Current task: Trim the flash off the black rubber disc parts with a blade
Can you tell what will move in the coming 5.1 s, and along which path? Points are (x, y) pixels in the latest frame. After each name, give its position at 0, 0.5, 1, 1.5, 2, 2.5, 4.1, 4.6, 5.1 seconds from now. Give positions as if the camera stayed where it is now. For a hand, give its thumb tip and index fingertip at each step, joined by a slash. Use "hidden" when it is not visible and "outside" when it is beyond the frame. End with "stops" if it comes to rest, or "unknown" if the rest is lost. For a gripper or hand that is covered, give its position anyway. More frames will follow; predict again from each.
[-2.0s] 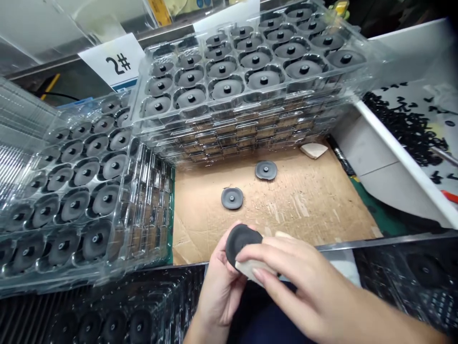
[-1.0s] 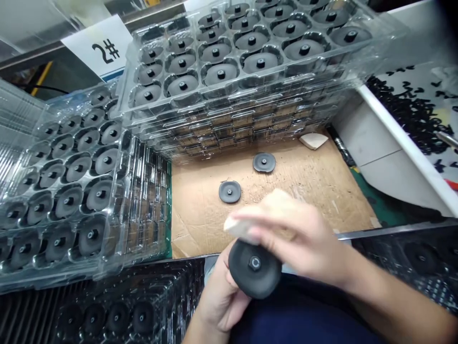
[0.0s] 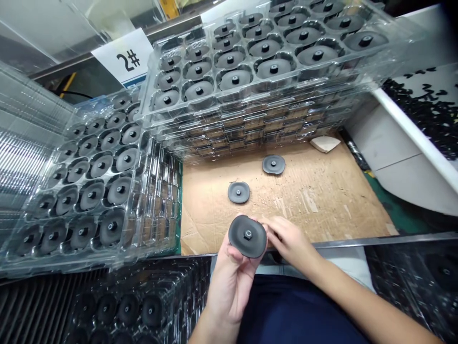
black rubber disc: (248, 236) (247, 241) (251, 243) (256, 245) (255, 235) (257, 233) hidden (270, 276) (259, 261)
white wedge-shaped sponge pad: (266, 227) (250, 249) (233, 249) (283, 212) (278, 218) (286, 215) (255, 277) (265, 259) (254, 244)
left hand: (233, 244)/(239, 217) (255, 250)/(248, 222) unknown
right hand: (266, 228)/(258, 226) (248, 249)/(230, 251) (258, 259)/(234, 250) (282, 212)/(268, 207) (280, 221)/(273, 208) (279, 220)/(268, 211) (300, 292)/(258, 279) (277, 253)/(251, 264) (288, 263)/(255, 258)

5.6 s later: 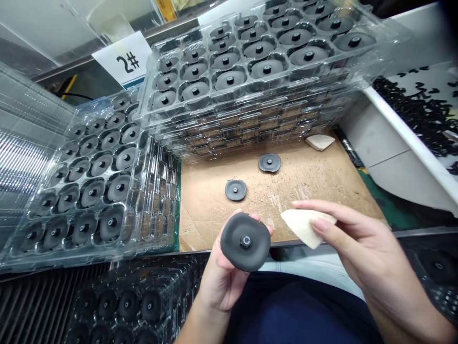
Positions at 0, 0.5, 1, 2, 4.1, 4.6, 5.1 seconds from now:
black rubber disc: (245, 242) (242, 220) (250, 255) (244, 253) (259, 285) (248, 261) (240, 259)
white wedge-shaped sponge pad: (306, 226) (222, 222) (227, 232) (241, 231) (235, 254) (272, 209) (227, 243)
left hand: (233, 254)/(241, 216) (242, 249)/(245, 218) (243, 260)/(250, 220) (231, 264)/(244, 225) (239, 272)/(280, 274) (245, 260)/(260, 233) (241, 260)/(257, 238)
right hand: (305, 223)/(292, 208) (250, 250)/(226, 236) (253, 235)/(229, 246) (262, 260)/(236, 257) (258, 250)/(238, 268) (273, 211)/(262, 207) (250, 253)/(231, 266)

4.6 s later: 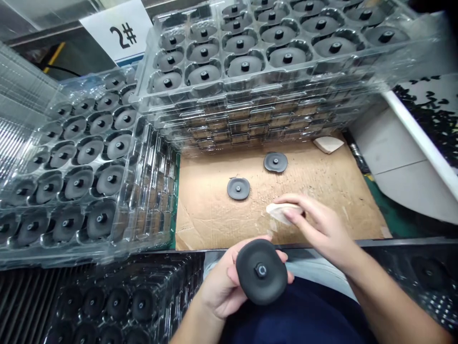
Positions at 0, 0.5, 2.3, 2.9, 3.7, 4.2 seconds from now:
black rubber disc: (261, 271) (250, 267) (261, 271) (255, 250) (266, 277) (270, 277)
white wedge-shaped sponge pad: (283, 212) (246, 256) (232, 242) (278, 200) stops
left hand: (259, 271)/(272, 240) (254, 270)/(267, 244) (249, 262)/(271, 240) (248, 264)/(235, 210) (282, 310)/(238, 211) (297, 302)/(273, 270)
right hand: (283, 215)/(271, 209) (270, 267)/(244, 279) (263, 242)/(239, 240) (282, 216)/(269, 210) (281, 287)/(274, 279) (298, 237)/(290, 236)

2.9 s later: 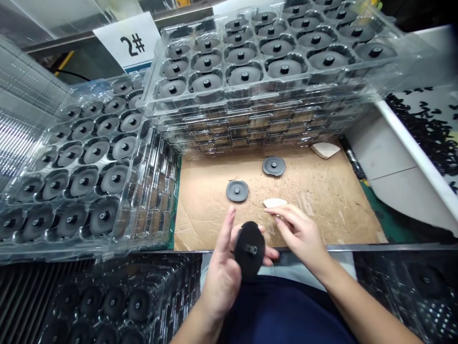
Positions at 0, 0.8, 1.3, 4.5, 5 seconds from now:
black rubber disc: (250, 249) (259, 276) (264, 277) hidden hidden
left hand: (243, 262)/(232, 211) (274, 308)/(235, 212) (290, 301)/(269, 271) unknown
right hand: (278, 219)/(266, 213) (274, 285)/(267, 277) (293, 239)/(285, 238) outside (379, 129)/(393, 62)

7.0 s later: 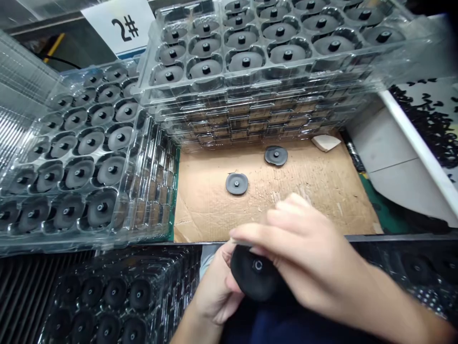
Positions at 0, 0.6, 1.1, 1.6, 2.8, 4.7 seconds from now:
white wedge-shaped sponge pad: (236, 236) (285, 198) (274, 217) (279, 199) (228, 231) (255, 225)
black rubber disc: (242, 256) (254, 261) (244, 234) (242, 230) (242, 226) (266, 267)
right hand: (250, 250)/(226, 251) (280, 199)/(265, 191) (273, 220)/(271, 203) (283, 198)/(275, 191) (258, 258)/(232, 246) (274, 232)/(251, 237)

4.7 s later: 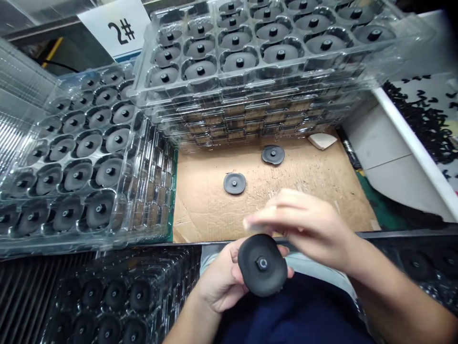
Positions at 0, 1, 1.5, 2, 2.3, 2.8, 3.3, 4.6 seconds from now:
white wedge-shaped sponge pad: (250, 224) (261, 225) (233, 211) (253, 223) (260, 228) (263, 225) (227, 223) (286, 224)
black rubber disc: (263, 265) (243, 230) (238, 238) (256, 263) (248, 252) (249, 245) hidden (255, 226)
left hand: (254, 280)/(274, 243) (237, 232)/(234, 207) (249, 246)/(246, 217) (252, 253)/(256, 225) (235, 258)/(245, 222) (242, 246)/(248, 218) unknown
right hand: (269, 230)/(247, 235) (263, 218)/(254, 217) (248, 233)/(228, 222) (253, 249)/(228, 262) (270, 220)/(259, 212) (266, 229)/(242, 229) (264, 237)/(235, 234) (288, 221)/(274, 215)

